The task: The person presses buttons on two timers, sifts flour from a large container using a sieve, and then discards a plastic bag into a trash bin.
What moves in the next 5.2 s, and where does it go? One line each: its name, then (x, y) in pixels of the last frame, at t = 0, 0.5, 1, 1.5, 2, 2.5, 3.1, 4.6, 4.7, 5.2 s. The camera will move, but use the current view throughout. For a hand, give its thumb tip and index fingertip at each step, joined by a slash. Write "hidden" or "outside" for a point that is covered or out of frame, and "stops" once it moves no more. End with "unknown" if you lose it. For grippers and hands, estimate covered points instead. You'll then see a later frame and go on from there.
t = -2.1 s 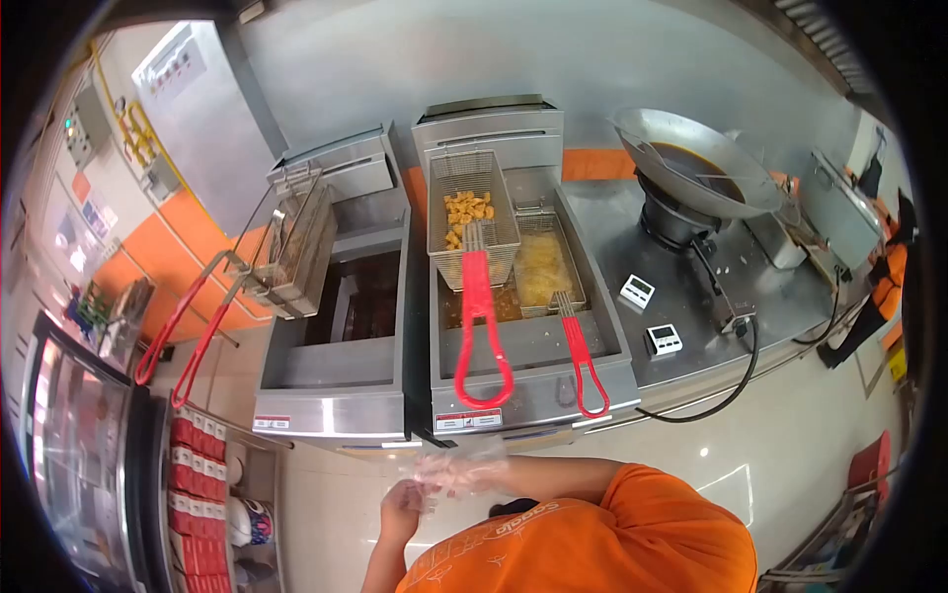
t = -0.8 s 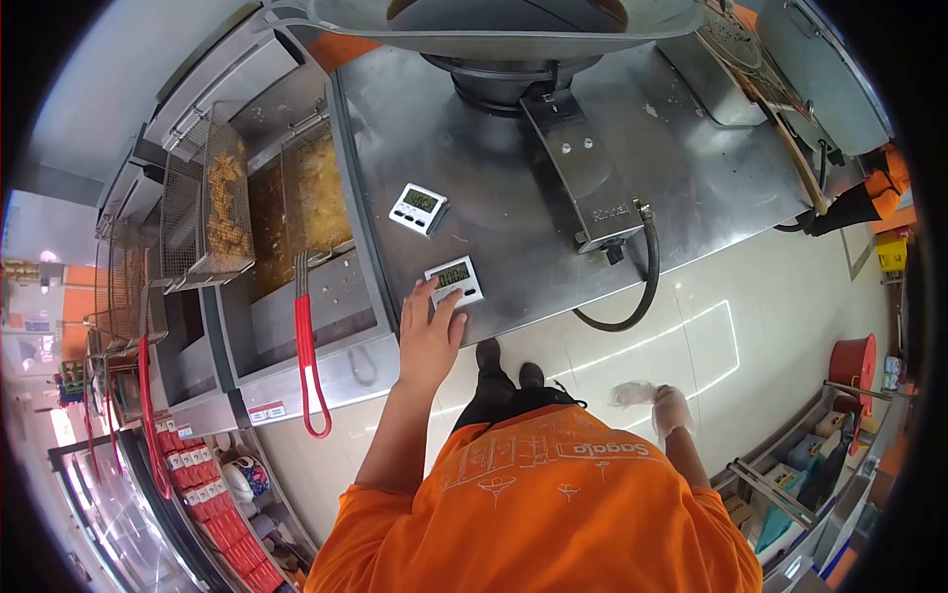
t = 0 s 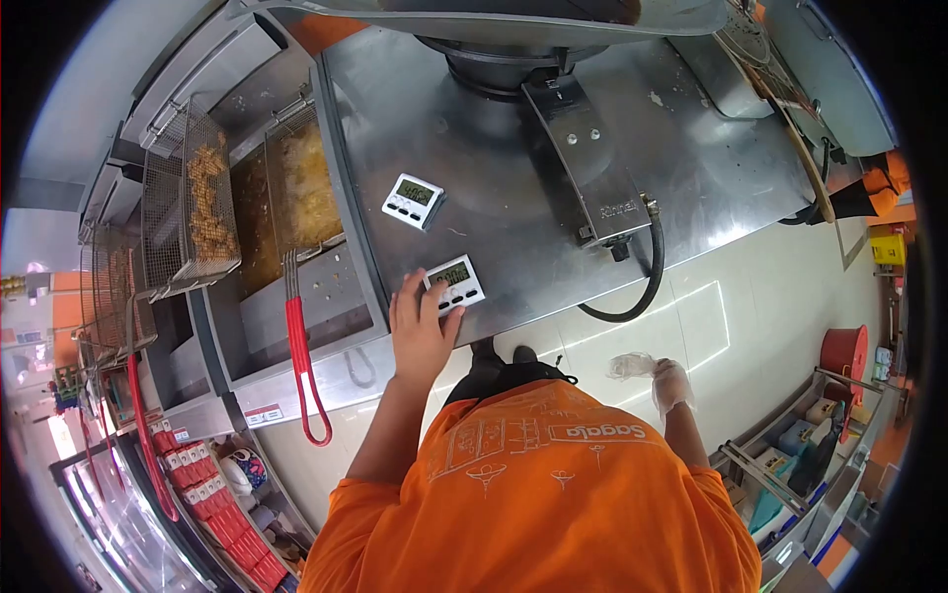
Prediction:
left hand: (459, 311)/(442, 284) (460, 317)/(444, 287) (454, 319)/(456, 303) (453, 319)/(456, 304) (451, 316)/(444, 296) (447, 318)/(453, 304) (446, 318)/(441, 303) (443, 323)/(458, 304) (442, 323)/(465, 304) (458, 330)/(466, 298)

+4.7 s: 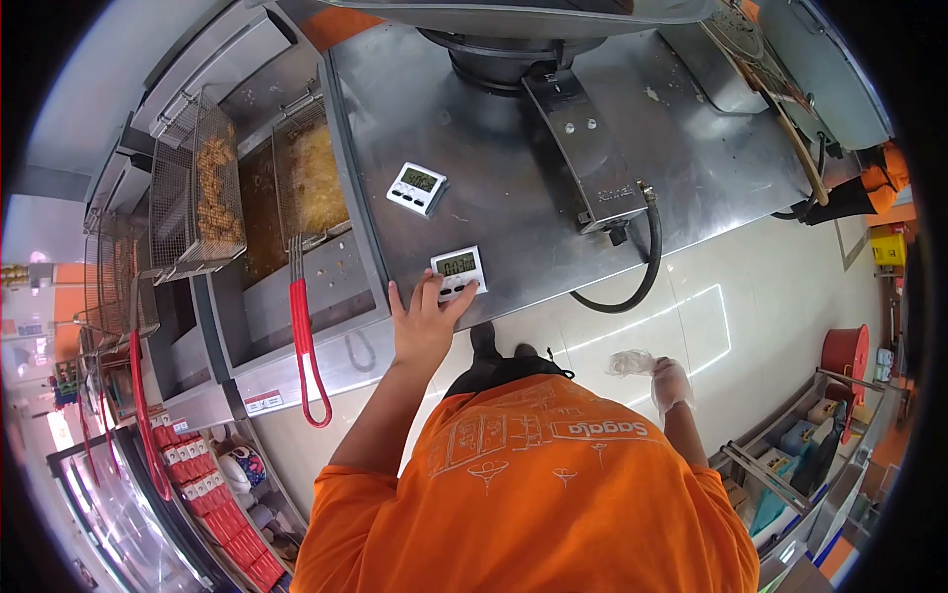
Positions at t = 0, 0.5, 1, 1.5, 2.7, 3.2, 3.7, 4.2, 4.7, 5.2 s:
white digital timer: (416, 188) (416, 188) (428, 195) (431, 202) (436, 211) stops
left hand: (445, 304)/(468, 284) (461, 310)/(468, 276) (444, 216)/(415, 183) (440, 212)/(421, 182) (431, 215)/(408, 187) (435, 221)/(410, 190) (450, 223)/(414, 192) (439, 223)/(414, 190) (429, 222)/(410, 191) (425, 217)/(411, 188)

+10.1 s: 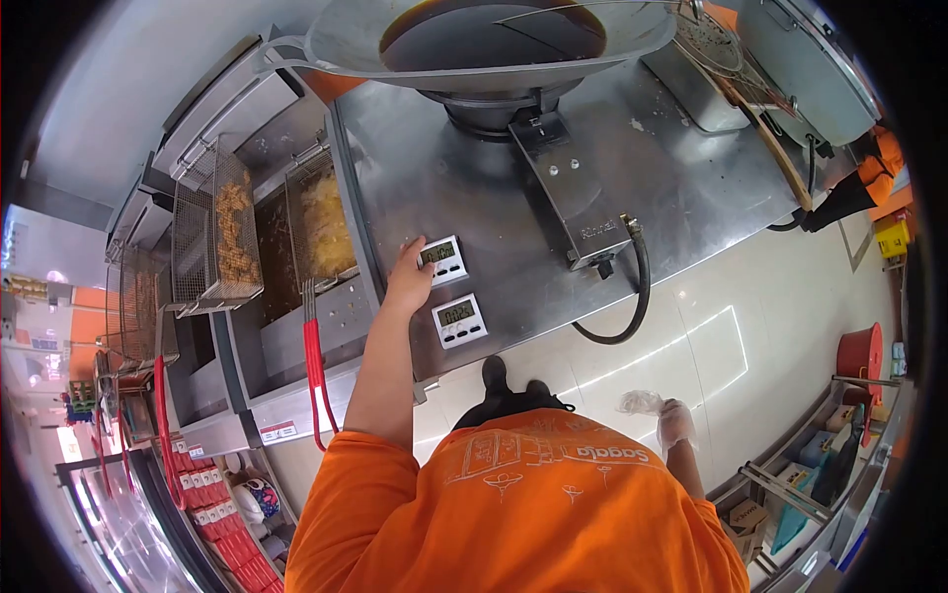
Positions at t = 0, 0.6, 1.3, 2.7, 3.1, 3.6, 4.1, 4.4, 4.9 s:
clear plastic glove: (640, 402) (638, 399) (640, 402) (647, 397) (637, 378) (662, 410) (689, 534) (745, 544) (831, 538)
left hand: (432, 264)/(421, 238) (439, 268)/(421, 241) (443, 270)/(425, 243) (424, 367)/(398, 320) (443, 410)/(431, 377) (566, 401)/(571, 383) (743, 450)/(750, 437) (735, 383)/(732, 368) (806, 330)/(803, 318)
right hand: (663, 411)/(662, 411) (662, 408)/(659, 407) (666, 410)/(663, 410) (670, 403)/(668, 404) (663, 384)/(660, 384) (681, 425)/(679, 423) (690, 558)/(687, 557) (744, 562)/(745, 559) (832, 547)/(831, 548)

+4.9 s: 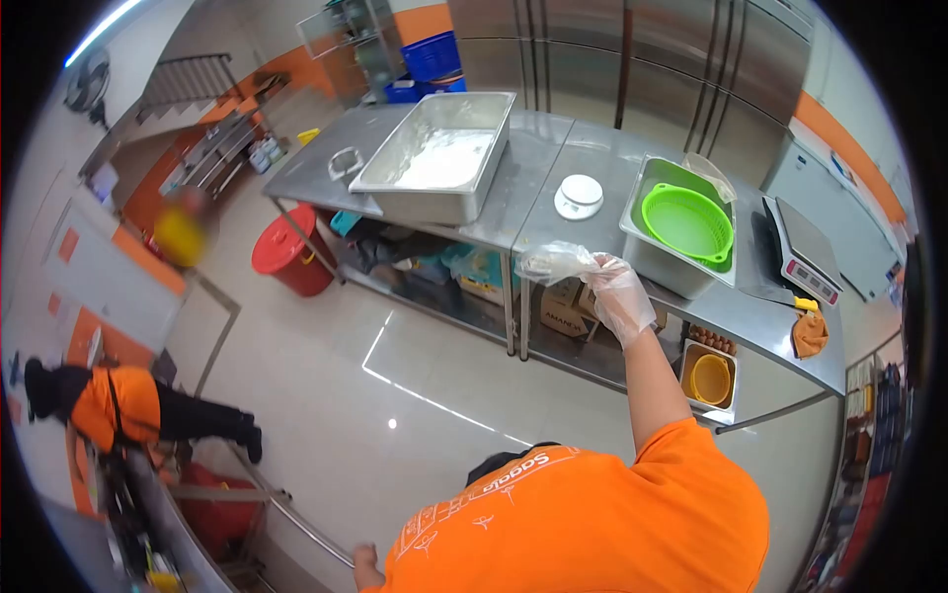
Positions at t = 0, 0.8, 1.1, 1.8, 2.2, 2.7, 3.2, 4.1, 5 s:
clear plastic glove: (554, 262) (534, 150) (488, 108) (468, 104) (476, 123) (456, 121) stops
left hand: (382, 545)/(374, 547) (363, 188)/(370, 193) (340, 205)/(347, 211) (301, 234)/(306, 239) (302, 224)/(306, 228) (326, 222)/(331, 225) (313, 267)/(316, 270) (358, 245)/(357, 239) unknown
right hand: (585, 273)/(585, 270) (559, 157)/(562, 153) (519, 111)/(524, 107) (475, 114)/(472, 116) (493, 121)/(502, 124) (422, 95)/(432, 90) (374, 184)/(384, 183) (394, 146)/(405, 136) unknown

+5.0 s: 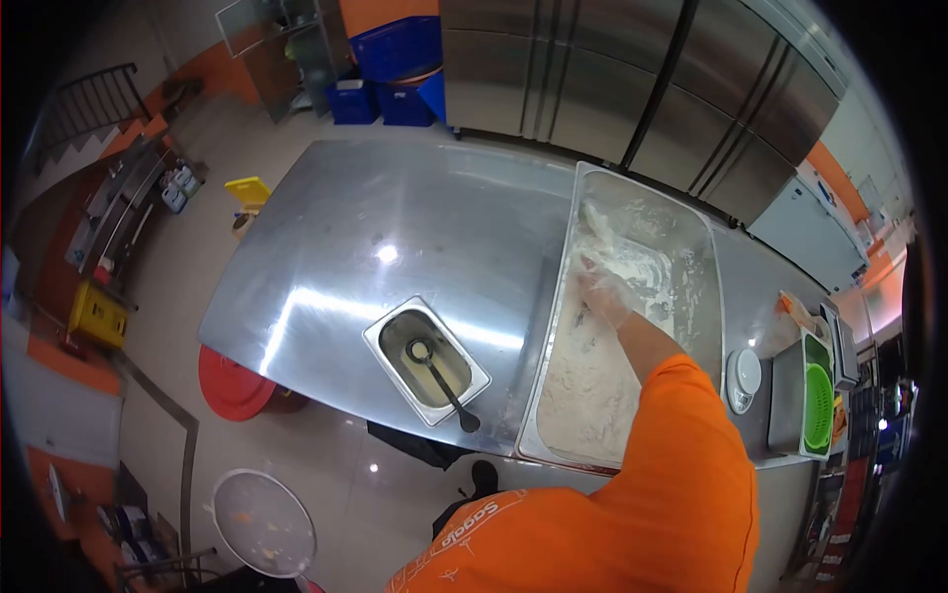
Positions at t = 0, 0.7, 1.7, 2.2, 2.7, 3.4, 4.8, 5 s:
round sieve with red handle: hidden (368, 296) (390, 354) (309, 432) (334, 420) (333, 376) (323, 391) (317, 395)

